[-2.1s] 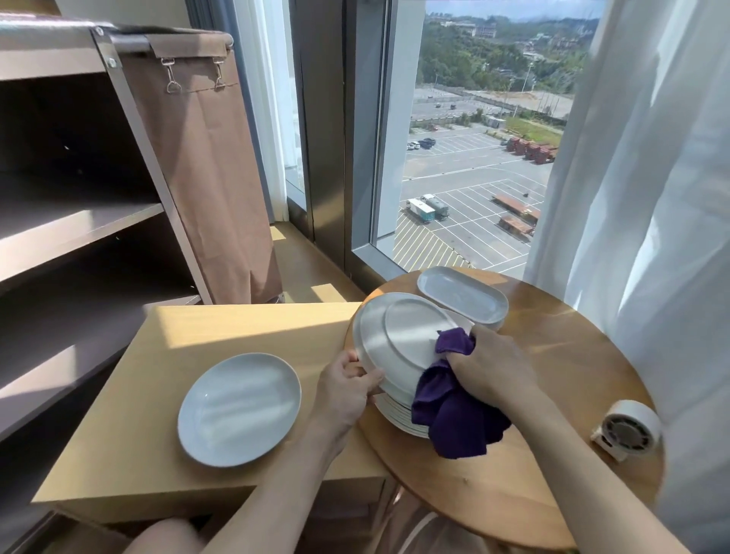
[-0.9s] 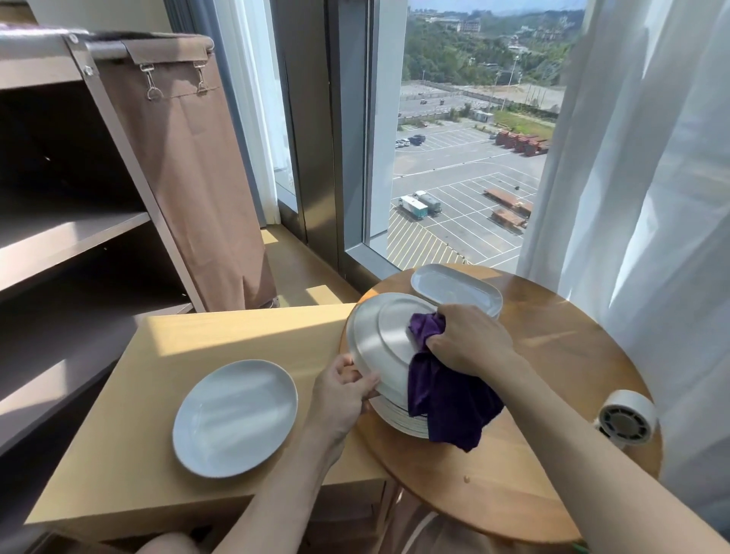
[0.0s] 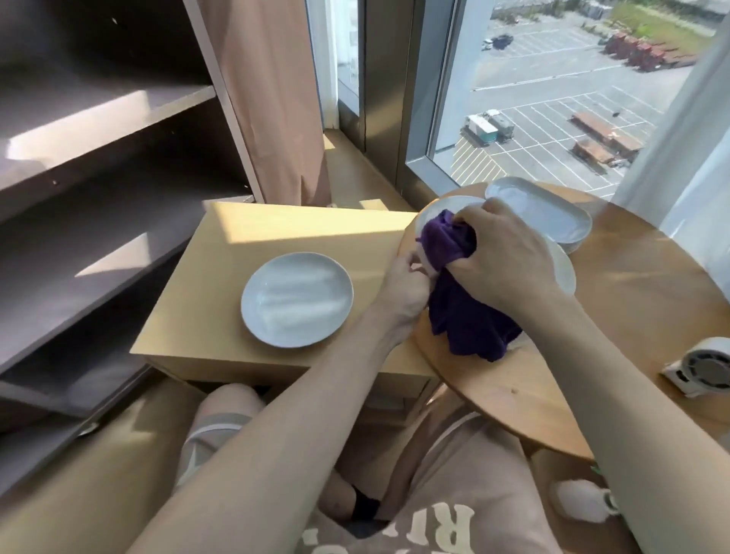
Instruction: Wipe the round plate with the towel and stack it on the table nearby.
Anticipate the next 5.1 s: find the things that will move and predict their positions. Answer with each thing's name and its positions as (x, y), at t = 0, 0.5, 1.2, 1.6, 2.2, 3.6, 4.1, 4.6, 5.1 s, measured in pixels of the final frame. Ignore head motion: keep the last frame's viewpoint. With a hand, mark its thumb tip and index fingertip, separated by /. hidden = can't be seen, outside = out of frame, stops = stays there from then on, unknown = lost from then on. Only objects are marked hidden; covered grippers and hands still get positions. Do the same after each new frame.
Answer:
purple towel: (462, 297) (477, 312) (406, 329) (378, 351) (417, 333) (523, 289) (498, 315) (569, 317) (568, 257)
round white plate: (462, 240) (480, 243) (332, 214) (298, 279) (300, 295) stops
round white plate: (530, 268) (530, 268) (530, 268) (530, 268) (530, 268) hidden (506, 265) (502, 269) (494, 270)
left hand: (434, 276)/(443, 267) (461, 268)/(452, 249) (312, 263)/(308, 244) (274, 331)/(296, 307) (272, 342)/(295, 337) unknown
right hand: (446, 250)/(458, 233) (473, 289)/(488, 271) (395, 316)/(412, 287) (364, 335)/(379, 308) (407, 314)/(420, 289) (480, 256)/(491, 235) (472, 249)/(453, 269) (515, 292)/(524, 291) (490, 247)/(498, 218)

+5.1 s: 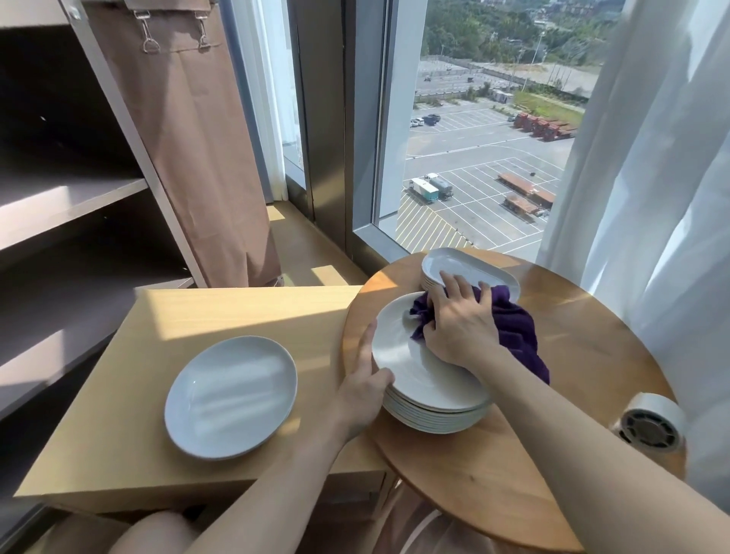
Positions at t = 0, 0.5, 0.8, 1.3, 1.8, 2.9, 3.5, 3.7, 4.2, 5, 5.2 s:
purple towel: (502, 329) (437, 374) (451, 401) (445, 395) (452, 343) (427, 402) (463, 362) (493, 388) (443, 419) (436, 363) (475, 367)
left hand: (389, 375)/(380, 318) (389, 337)/(377, 319) (388, 358)/(375, 320) (387, 347)/(376, 316) (384, 360)/(373, 319) (385, 342)/(373, 315) (382, 352)/(373, 316) (382, 353)/(373, 318) (379, 353)/(382, 337) (379, 349)/(376, 318) (382, 351)/(376, 320)
right hand: (430, 324)/(434, 294) (418, 352)/(384, 332) (422, 386)/(395, 347) (397, 369)/(389, 340) (427, 327)/(438, 309) (396, 353)/(386, 346) (442, 327)/(447, 319) (462, 343)/(467, 342) (410, 373)/(402, 374) (417, 320)/(419, 308) (452, 329)/(452, 318)

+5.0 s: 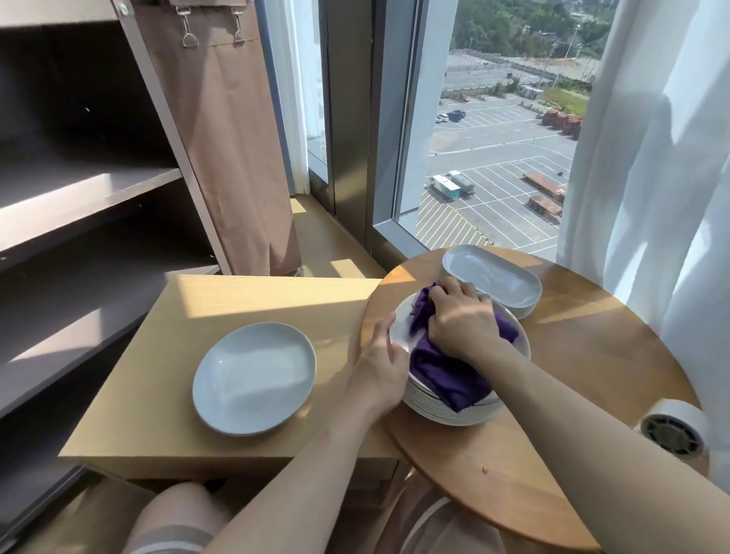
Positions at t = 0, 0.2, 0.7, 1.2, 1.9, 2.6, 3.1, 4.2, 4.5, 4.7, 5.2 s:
purple towel: (452, 356) (491, 362) (492, 427) (430, 390) (461, 408) (492, 433) (494, 442) (483, 442) (487, 441) (494, 435) (493, 423)
round white plate: (456, 340) (453, 342) (458, 342) (459, 337) (459, 339) (463, 343) (477, 330) (443, 323) (440, 335) (441, 335) (449, 335)
left hand: (397, 340)/(394, 309) (399, 342)/(394, 311) (400, 338)/(398, 311) (393, 329)/(392, 310) (404, 349)/(407, 330) (435, 382)/(428, 381) (452, 343)/(440, 357) (387, 310)/(403, 319) (388, 327)/(402, 336) (380, 331)/(396, 343) (385, 328)/(383, 315)
right hand: (435, 314)/(437, 302) (470, 323)/(469, 313) (464, 373)/(462, 378) (405, 339)/(404, 333) (444, 354)/(451, 362) (504, 401)/(500, 386) (522, 414)/(515, 392) (501, 413)/(491, 395) (506, 412)/(496, 396) (522, 406)/(513, 386) (518, 391)/(508, 374)

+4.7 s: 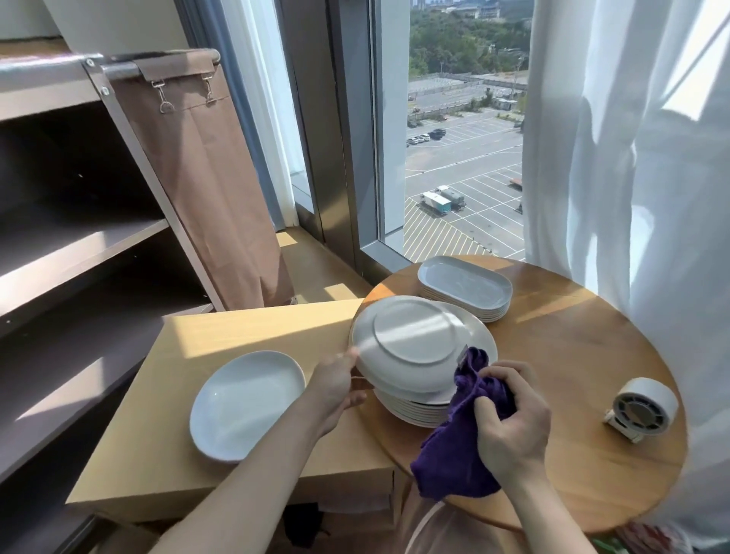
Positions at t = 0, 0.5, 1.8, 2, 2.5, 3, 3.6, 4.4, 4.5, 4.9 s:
purple towel: (461, 427) (459, 416) (466, 382) (460, 364) (444, 365) (446, 380) (467, 345) (427, 325) (431, 330) (461, 338)
round white plate: (413, 343) (423, 342) (434, 345) stops
left hand: (356, 346)/(373, 355) (362, 343)/(361, 331) (397, 331)/(376, 309) (398, 332)/(376, 309) (394, 328)/(377, 312) (388, 318)/(376, 308) (395, 331)/(377, 312) (397, 331)/(371, 306) (394, 330)/(375, 300) (396, 326)/(385, 310)
right hand: (482, 397)/(474, 380) (478, 383)/(469, 369) (431, 338)/(449, 338) (425, 311)/(443, 314) (402, 322)/(402, 311) (413, 352)/(428, 357) (444, 291)/(450, 297) (372, 306)/(377, 303) (382, 299)/(392, 297) (451, 292)/(455, 297)

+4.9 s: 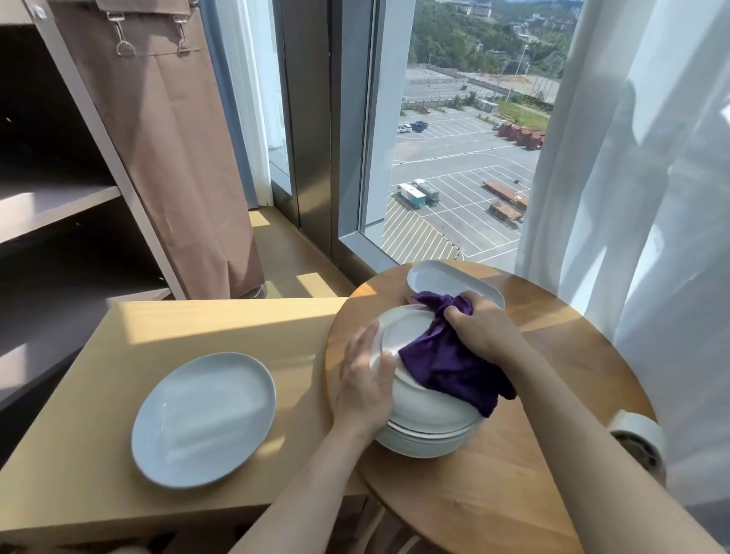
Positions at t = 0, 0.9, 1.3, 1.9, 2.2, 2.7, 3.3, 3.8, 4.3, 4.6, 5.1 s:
purple towel: (454, 356) (428, 403) (409, 377) (410, 350) (397, 334) (417, 302) (393, 303) (456, 316) (457, 371) (409, 349) (433, 334)
left hand: (388, 342)/(374, 320) (369, 332)/(387, 331) (376, 326)/(387, 318) (393, 340)/(382, 332) (377, 323)/(371, 325) (425, 367)/(350, 316) (419, 369)/(354, 310) (420, 369)/(378, 324) (415, 352)/(378, 321) (395, 344)/(384, 317) (402, 351)/(376, 318)
right hand: (448, 306)/(450, 311) (376, 374)/(392, 350) (371, 308)/(391, 302) (376, 298)/(389, 288) (378, 326)/(397, 291) (418, 283)/(442, 270) (389, 295)/(402, 275) (462, 299)/(484, 275) (459, 369)/(471, 331) (399, 341)/(404, 305) (440, 319)/(451, 289)

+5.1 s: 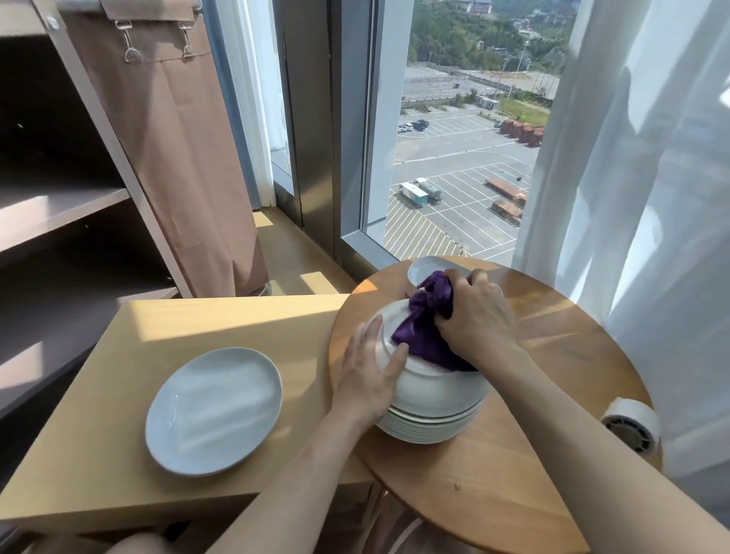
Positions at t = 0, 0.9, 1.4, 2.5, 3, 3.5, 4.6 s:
purple towel: (433, 326) (459, 427) (464, 433) (429, 441) (379, 466) (345, 448) (330, 488)
round white plate: (427, 356) (427, 354) (426, 352) (375, 350) (302, 359) (264, 400) (217, 422)
left hand: (403, 342)/(378, 312) (398, 340)/(381, 313) (400, 337)/(361, 299) (359, 352)/(338, 332) (300, 389)/(257, 338) (219, 459)/(216, 454) (200, 483)/(220, 462)
right hand: (440, 311)/(450, 282) (457, 420)/(487, 387) (461, 419)/(491, 394) (424, 440)/(449, 398) (371, 472)/(401, 421) (337, 448)/(360, 400) (319, 487)/(335, 435)

